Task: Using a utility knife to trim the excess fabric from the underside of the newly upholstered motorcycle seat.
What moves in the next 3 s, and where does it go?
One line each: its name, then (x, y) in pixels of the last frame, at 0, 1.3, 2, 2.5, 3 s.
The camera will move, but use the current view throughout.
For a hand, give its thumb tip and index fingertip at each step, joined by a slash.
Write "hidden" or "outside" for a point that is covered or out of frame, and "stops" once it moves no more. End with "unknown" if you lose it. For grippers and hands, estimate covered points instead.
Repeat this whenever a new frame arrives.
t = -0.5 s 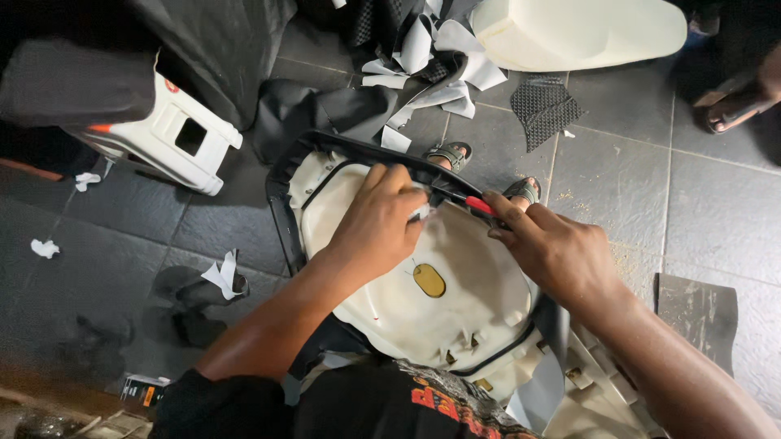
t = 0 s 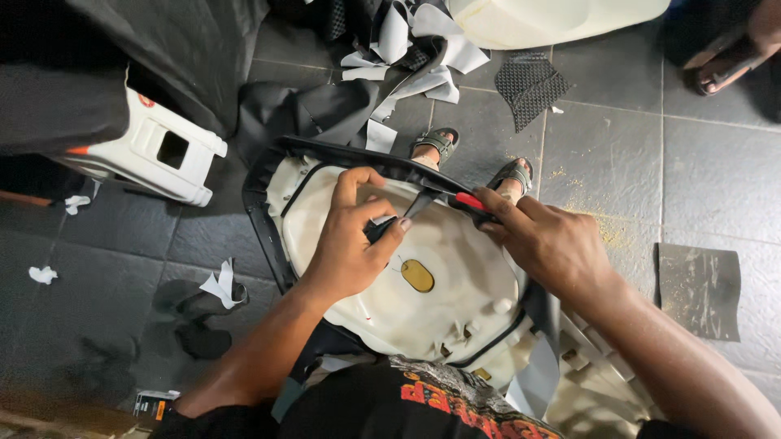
red utility knife: (469, 201) (532, 269) (536, 283) (549, 289) (638, 349)
long black and grey fabric strip: (430, 198) (460, 246) (466, 270) (379, 373) (406, 349)
left hand: (404, 227)/(391, 235) (331, 280)/(326, 276) (293, 333)/(281, 331) (227, 342)/(207, 371) (215, 232)/(211, 178)
right hand: (490, 233)/(483, 199) (537, 314)/(550, 277) (543, 332)/(554, 288) (563, 331)/(570, 297) (604, 364)/(629, 345)

